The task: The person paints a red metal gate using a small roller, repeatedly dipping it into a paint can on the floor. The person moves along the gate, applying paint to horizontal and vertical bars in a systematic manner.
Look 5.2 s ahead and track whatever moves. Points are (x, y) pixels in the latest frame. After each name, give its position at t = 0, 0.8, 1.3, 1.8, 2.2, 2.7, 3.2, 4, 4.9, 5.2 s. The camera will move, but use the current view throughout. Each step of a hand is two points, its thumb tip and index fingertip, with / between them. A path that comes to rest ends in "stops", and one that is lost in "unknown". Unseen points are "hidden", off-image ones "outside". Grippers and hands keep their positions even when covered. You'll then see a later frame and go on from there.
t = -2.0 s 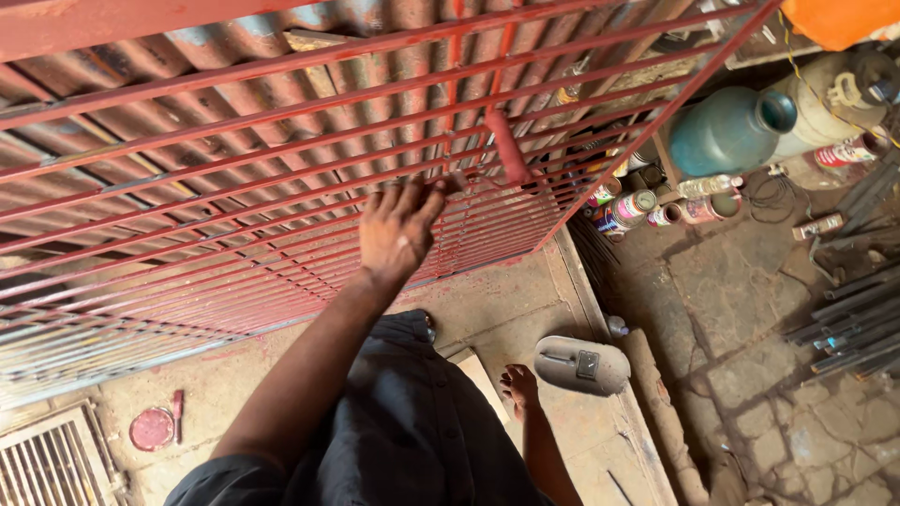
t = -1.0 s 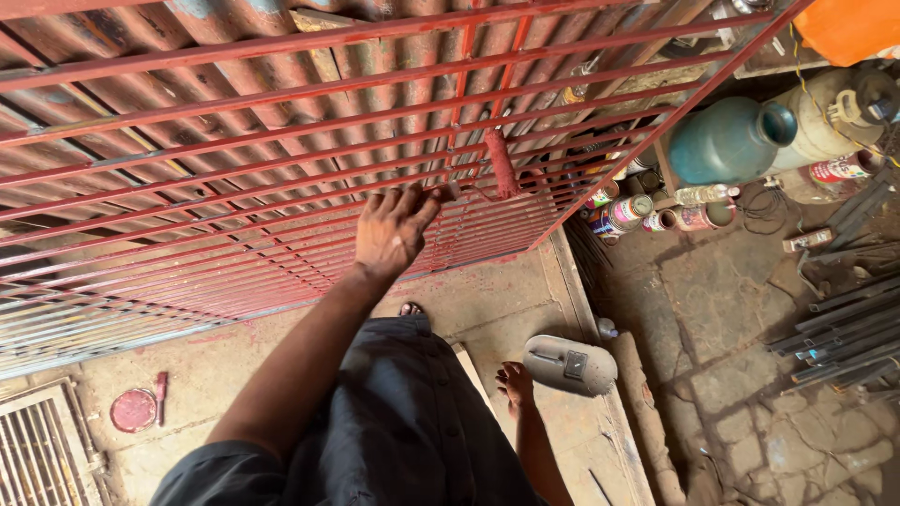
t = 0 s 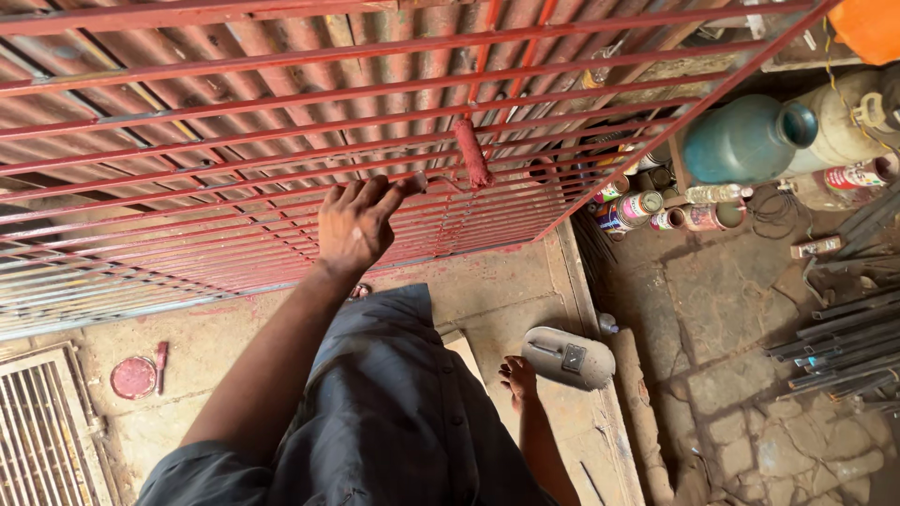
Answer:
small red paint roller: (460, 164) (495, 175) (492, 172) (455, 177) (459, 178) (444, 204) (409, 178) (377, 185) (446, 189) (429, 194)
left hand: (375, 209)/(400, 183) (429, 200)/(454, 179) (425, 205)/(449, 182) (383, 215)/(404, 194) (386, 216)/(407, 192) (376, 234)/(399, 216) (332, 224)/(359, 193) (304, 239)/(325, 205) (382, 217)/(405, 193) (365, 230)/(393, 201)
right hand: (505, 351)/(502, 350) (499, 348)/(495, 347) (494, 373)/(490, 372) (501, 346)/(498, 345) (500, 348)/(496, 347) (496, 359)/(493, 357) (496, 360)/(492, 359) (494, 355)/(492, 355) (496, 370)/(492, 370) (494, 349)/(491, 347)

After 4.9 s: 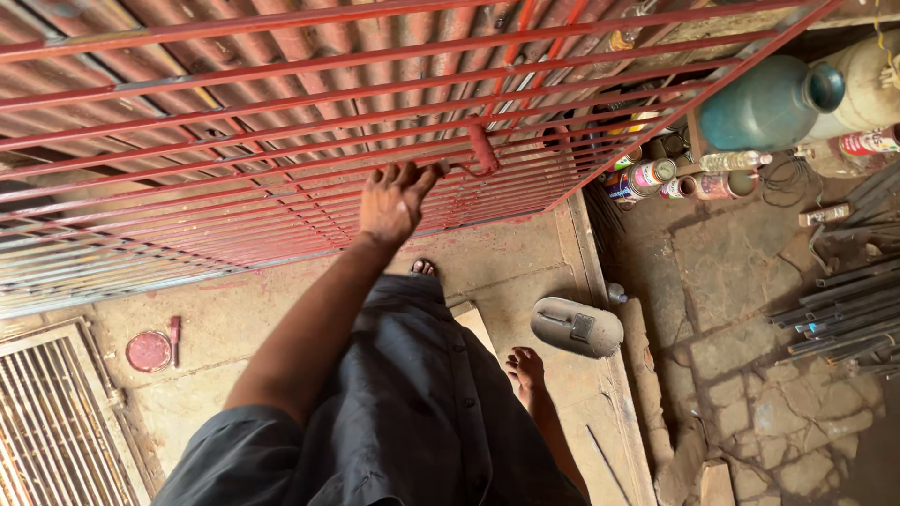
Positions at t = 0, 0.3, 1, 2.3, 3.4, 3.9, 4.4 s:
small red paint roller: (472, 159) (455, 164) (483, 164) (508, 165) (493, 146) (493, 159) (497, 107)
left hand: (407, 189)/(430, 164) (390, 203)/(418, 172) (422, 193)/(439, 176) (445, 191)/(464, 170) (409, 176)/(441, 155) (410, 193)/(437, 171) (397, 158)/(428, 126)
right hand: (513, 342)/(509, 341) (512, 322)/(509, 319) (510, 340)/(506, 339) (510, 342)/(506, 341) (513, 329)/(509, 327) (517, 317)/(513, 316) (520, 327)/(516, 325)

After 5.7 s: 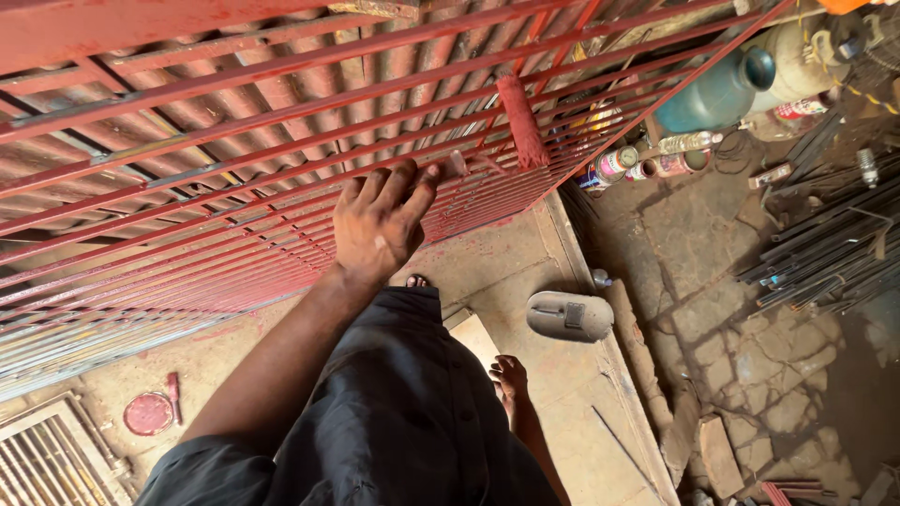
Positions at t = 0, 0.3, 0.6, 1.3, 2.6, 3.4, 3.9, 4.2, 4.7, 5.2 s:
small red paint roller: (505, 139) (521, 151) (511, 193) (492, 213) (502, 211) (491, 192) (493, 186) (486, 195) (503, 189) (490, 197)
left hand: (408, 207)/(434, 167) (420, 209)/(447, 174) (417, 247)/(438, 209) (406, 237)/(427, 218) (461, 249)/(453, 229) (442, 226)/(458, 196) (447, 224)/(466, 199) (448, 229)/(460, 207) (460, 220)/(472, 193) (450, 221)/(464, 202)
right hand: (496, 351)/(493, 350) (497, 350)/(493, 348) (492, 363)/(487, 362) (500, 359)/(496, 358) (574, 348)/(568, 346) (553, 354)/(546, 355) (542, 366)/(537, 364) stops

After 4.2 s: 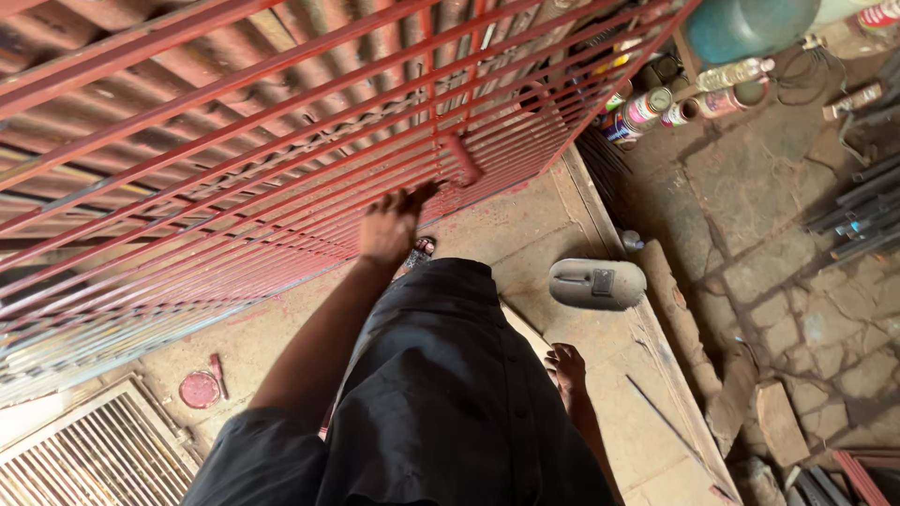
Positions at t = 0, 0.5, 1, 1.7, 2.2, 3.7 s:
small red paint roller: (456, 170) (472, 162) (458, 173) (444, 174) (435, 179) (449, 181)
left hand: (416, 212)/(428, 186) (427, 201)/(437, 170) (414, 204)/(429, 181) (395, 214)/(403, 190) (381, 219)/(394, 195) (410, 212)/(425, 193)
right hand: (555, 337)/(550, 335) (559, 342)/(553, 342) (554, 341)/(549, 340) (553, 337)/(548, 336) (544, 350)/(541, 349) (546, 356)/(545, 355)

